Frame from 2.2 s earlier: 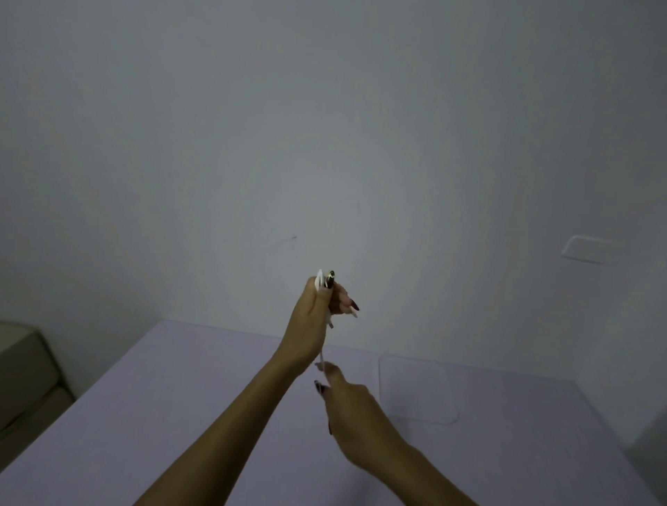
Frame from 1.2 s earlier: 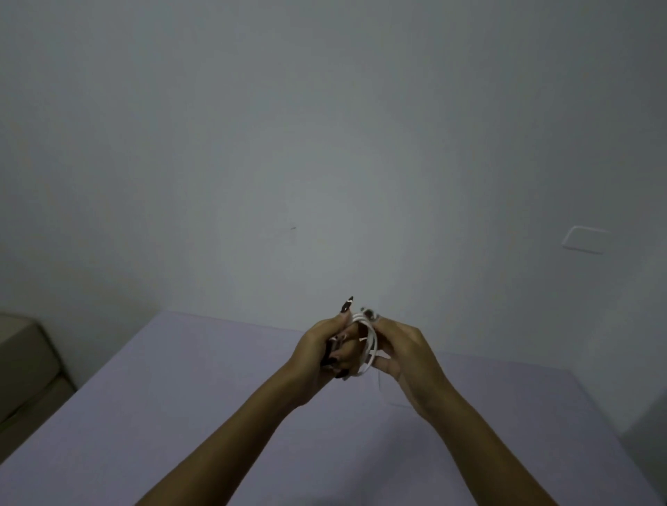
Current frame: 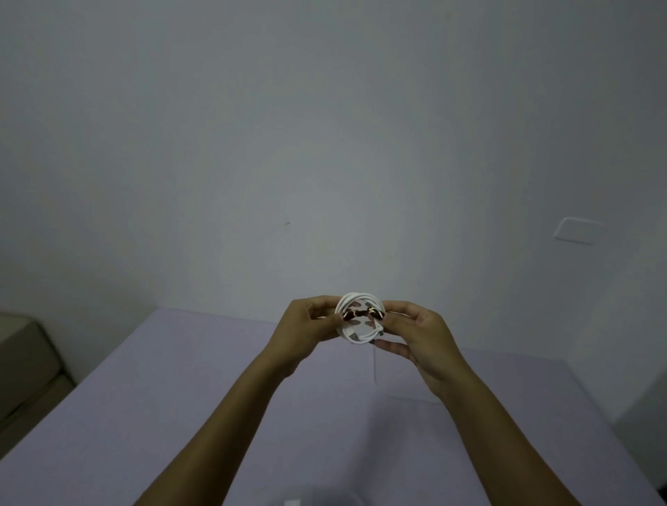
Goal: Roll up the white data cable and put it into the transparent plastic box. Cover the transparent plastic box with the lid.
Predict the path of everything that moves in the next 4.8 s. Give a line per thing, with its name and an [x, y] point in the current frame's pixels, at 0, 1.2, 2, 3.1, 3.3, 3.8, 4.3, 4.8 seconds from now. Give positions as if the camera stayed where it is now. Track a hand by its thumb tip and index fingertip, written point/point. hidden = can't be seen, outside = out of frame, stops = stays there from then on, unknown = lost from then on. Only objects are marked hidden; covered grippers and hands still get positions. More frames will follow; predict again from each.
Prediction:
white data cable: [360, 317] outside outside outside stops
transparent plastic box with small parts: [318, 498] [318, 498] [318, 498] [318, 498] outside outside outside [413, 489]
left hand: [345, 317]/[354, 304] outside outside outside outside outside [331, 494]/[335, 483] [360, 456]/[368, 460]
right hand: [381, 317]/[374, 310] outside outside outside outside outside outside/[446, 503] [464, 503]/[465, 473]

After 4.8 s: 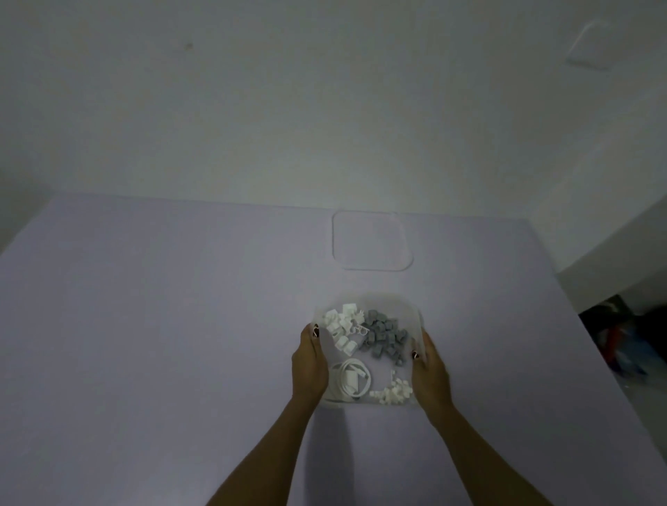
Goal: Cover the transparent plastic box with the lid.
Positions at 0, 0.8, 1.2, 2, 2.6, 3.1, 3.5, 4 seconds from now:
transparent plastic lid: [371, 240] [371, 240] [371, 240] [372, 238] [379, 216] [375, 322] [371, 346] [370, 343]
left hand: [313, 331]/[323, 332] [295, 274]/[286, 267] [321, 231]/[316, 231] [347, 237]/[327, 230] [299, 181]/[333, 197] [333, 295]/[312, 279] [326, 322]/[312, 301] [327, 322]/[316, 295]
right hand: [416, 356]/[420, 332] [402, 313]/[414, 309] [400, 247]/[407, 243] [396, 246]/[416, 240] [449, 190]/[412, 230] [419, 311]/[433, 291] [412, 344]/[431, 323] [409, 341]/[425, 318]

